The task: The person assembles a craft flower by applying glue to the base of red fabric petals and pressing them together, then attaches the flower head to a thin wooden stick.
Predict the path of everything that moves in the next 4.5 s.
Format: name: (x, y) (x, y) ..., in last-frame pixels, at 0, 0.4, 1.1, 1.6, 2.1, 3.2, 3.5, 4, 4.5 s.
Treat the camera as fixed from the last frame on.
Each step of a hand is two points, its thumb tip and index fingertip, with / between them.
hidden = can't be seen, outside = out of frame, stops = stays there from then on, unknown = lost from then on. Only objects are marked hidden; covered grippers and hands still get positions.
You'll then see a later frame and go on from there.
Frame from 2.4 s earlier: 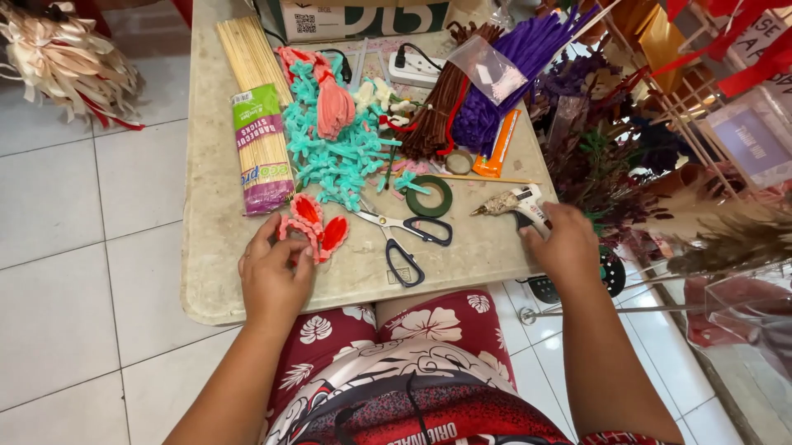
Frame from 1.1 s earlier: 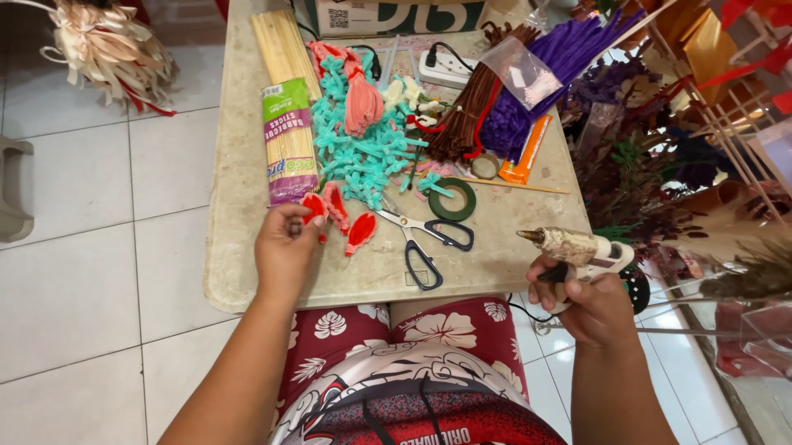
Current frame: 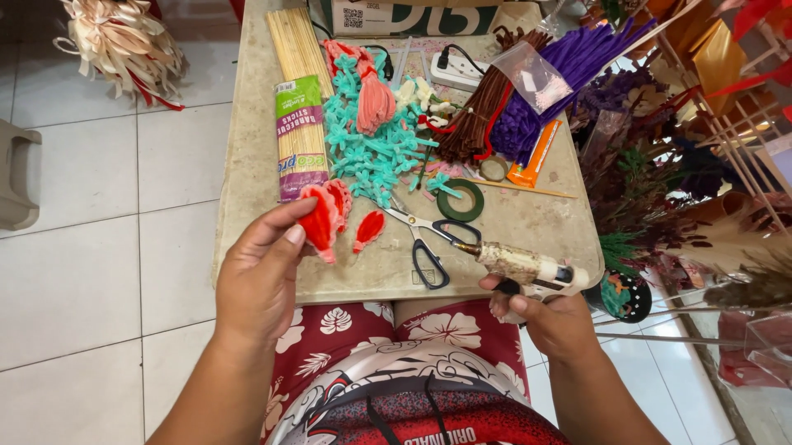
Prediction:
white hot glue gun: (530, 269) (527, 264) (572, 230) (551, 235) stops
red petal with pink edge: (318, 221) (316, 218) (307, 221) (317, 223) (365, 279) (423, 265) (429, 261) (436, 255) (471, 252)
left hand: (302, 230)/(304, 199) (322, 240)/(288, 181) (309, 242)/(290, 191) (320, 242)/(299, 189) (382, 281)/(363, 284) (439, 272)/(438, 266) (443, 275)/(441, 257) (421, 259)/(427, 234) (322, 215)/(323, 206)
right hand: (512, 302)/(507, 269) (510, 299)/(507, 267) (572, 259)/(591, 221) (555, 264)/(569, 225) (544, 257)/(560, 232) (429, 294)/(420, 299) (429, 298)/(420, 301) (438, 286)/(430, 281) (467, 275)/(458, 272)

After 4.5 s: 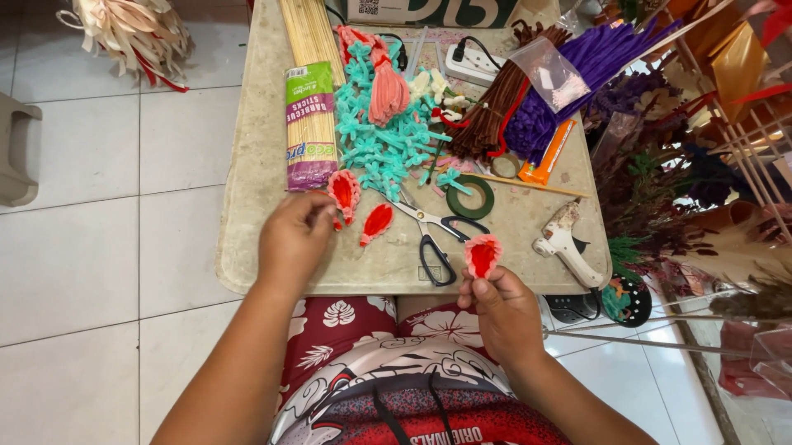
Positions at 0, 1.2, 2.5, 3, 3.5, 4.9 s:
white hot glue gun: (561, 240) (558, 245) (538, 314) (544, 314) (544, 315) (539, 318)
red petal with pink edge: (483, 257) (426, 252) (433, 251) (437, 256) stops
left hand: (331, 212)/(333, 203) (427, 263)/(430, 267) (433, 277)/(434, 272) (435, 281)/(438, 274) stops
right hand: (478, 281)/(467, 276) (554, 274)/(578, 244) (516, 335)/(510, 300) (521, 339)/(512, 307) (523, 342)/(513, 316) (514, 345)/(520, 328)

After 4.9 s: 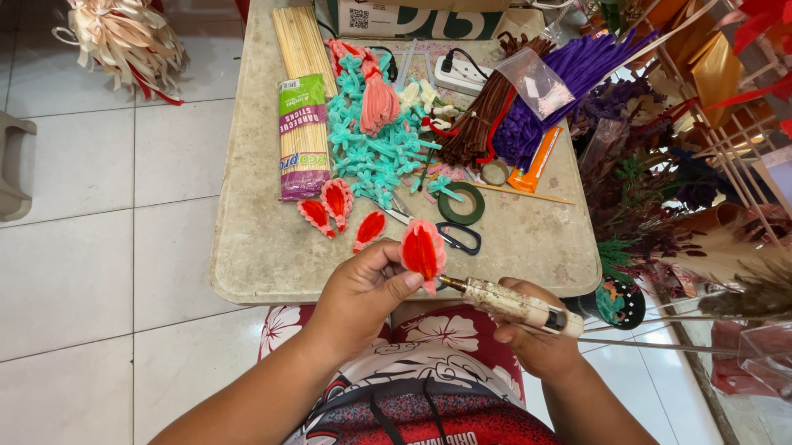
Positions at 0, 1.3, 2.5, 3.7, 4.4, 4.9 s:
white hot glue gun: (520, 308) (512, 313) (570, 259) (538, 253) stops
red petal with pink edge: (422, 252) (417, 252) (287, 227) (279, 234) (321, 238) (357, 245)
red petal with thin pink edge: (370, 227) (370, 227) (370, 227) (370, 227) (388, 239) (420, 233)
left hand: (422, 277)/(424, 274) (418, 277)/(422, 268) (293, 249)/(290, 237) (286, 257)/(283, 245) (326, 259)/(326, 249) (363, 267)/(362, 257)
right hand: (499, 336)/(505, 321) (489, 341)/(485, 321) (566, 271)/(582, 252) (408, 258)/(399, 238) (397, 241)/(405, 201) (421, 253)/(429, 243)

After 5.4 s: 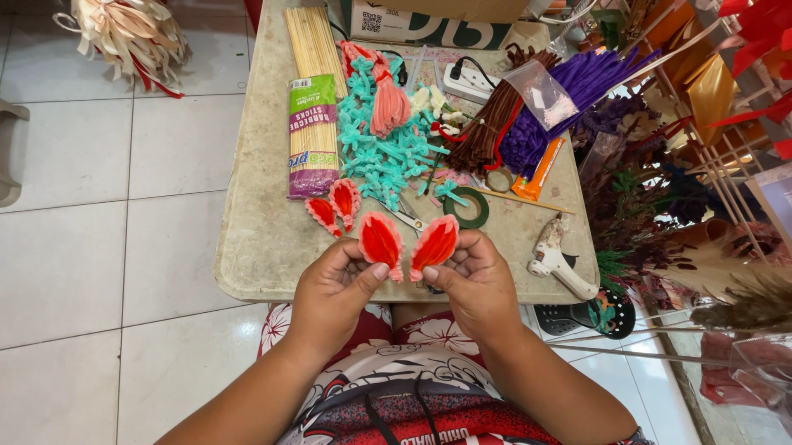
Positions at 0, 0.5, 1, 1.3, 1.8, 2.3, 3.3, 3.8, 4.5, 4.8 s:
red petal with pink edge: (381, 242) (385, 246) (389, 247) (393, 251) (398, 249) (396, 252) (401, 254) (404, 256) (410, 296) (410, 326)
red petal with thin pink edge: (434, 245) (432, 246) (430, 248) (433, 251) (439, 245) (438, 249) (445, 252) (448, 260) (456, 294) (454, 332)
left hand: (386, 266)/(382, 260) (392, 267)/(387, 262) (393, 268)/(388, 263) (398, 272)/(392, 267) (400, 271)/(398, 264) (403, 272)/(402, 267) (408, 271)/(403, 270) (408, 273)/(401, 269) (409, 294)/(411, 281) (413, 303)/(416, 292)
right hand: (423, 269)/(444, 248) (422, 273)/(442, 254) (419, 274)/(439, 256) (419, 276)/(440, 258) (423, 270)/(429, 256) (425, 272)/(427, 266) (426, 277)/(433, 260) (432, 279)/(430, 265) (437, 288)/(442, 273) (446, 300)/(447, 297)

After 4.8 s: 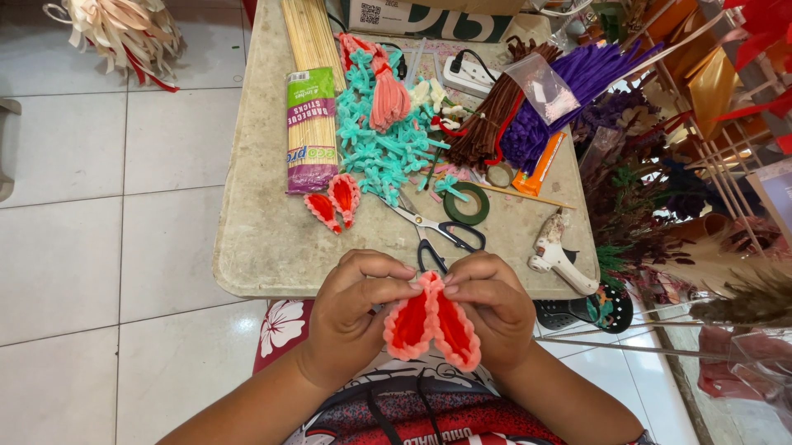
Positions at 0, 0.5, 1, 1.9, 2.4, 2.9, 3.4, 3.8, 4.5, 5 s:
red petal with pink edge: (410, 323) (407, 265) (408, 263) (419, 266) (413, 254) (416, 250) (422, 257) (424, 256) (409, 257) (419, 257)
red petal with thin pink edge: (454, 329) (452, 267) (450, 262) (457, 260) (454, 248) (456, 246) (465, 251) (466, 251) (454, 254) (462, 262)
left hand: (412, 299)/(416, 289) (414, 291)/(411, 287) (419, 289)/(419, 285) (417, 290)/(416, 282) (408, 280)/(413, 269) (404, 282)/(420, 268) (399, 275)/(405, 256) (387, 272)/(398, 262) (420, 286)/(418, 277) (415, 283)/(416, 270)
right hand: (446, 297)/(447, 294) (444, 289)/(436, 282) (440, 285)/(434, 269) (436, 287)/(428, 278) (440, 277)/(435, 272) (442, 277)/(436, 268) (449, 278)/(442, 267) (451, 279)/(445, 269) (441, 283)/(440, 277) (436, 286)/(438, 271)

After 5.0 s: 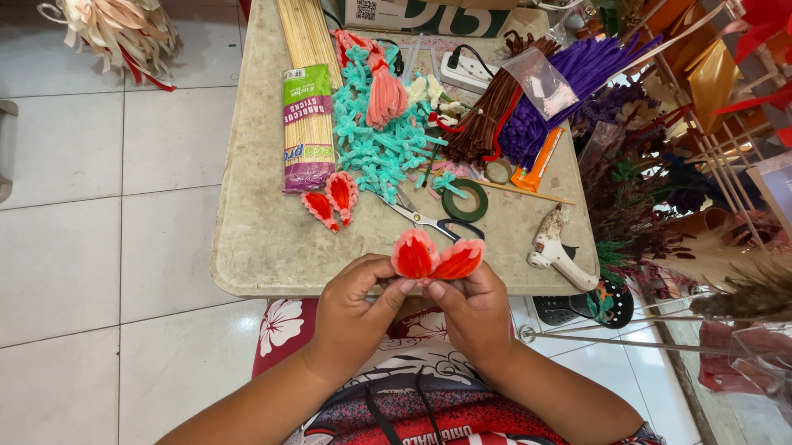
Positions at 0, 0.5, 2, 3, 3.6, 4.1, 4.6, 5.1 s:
red petal with pink edge: (415, 256) (429, 262) (378, 245) (377, 245) (374, 246) (375, 247) (400, 260) (421, 244)
red petal with thin pink edge: (458, 261) (469, 273) (418, 236) (417, 235) (415, 237) (416, 236) (443, 258) (463, 248)
left hand: (410, 283)/(411, 270) (411, 281)/(407, 277) (386, 270)/(378, 261) (385, 269)/(378, 261) (386, 274)/(379, 264) (387, 275)/(381, 264) (413, 287)/(411, 266) (419, 295)/(412, 295)
right hand: (433, 285)/(434, 270) (427, 289)/(425, 276) (435, 283)/(437, 273) (428, 286)/(434, 281) (437, 283)/(439, 299) (416, 301)/(427, 262) (426, 284)/(423, 262) (442, 277)/(441, 268)

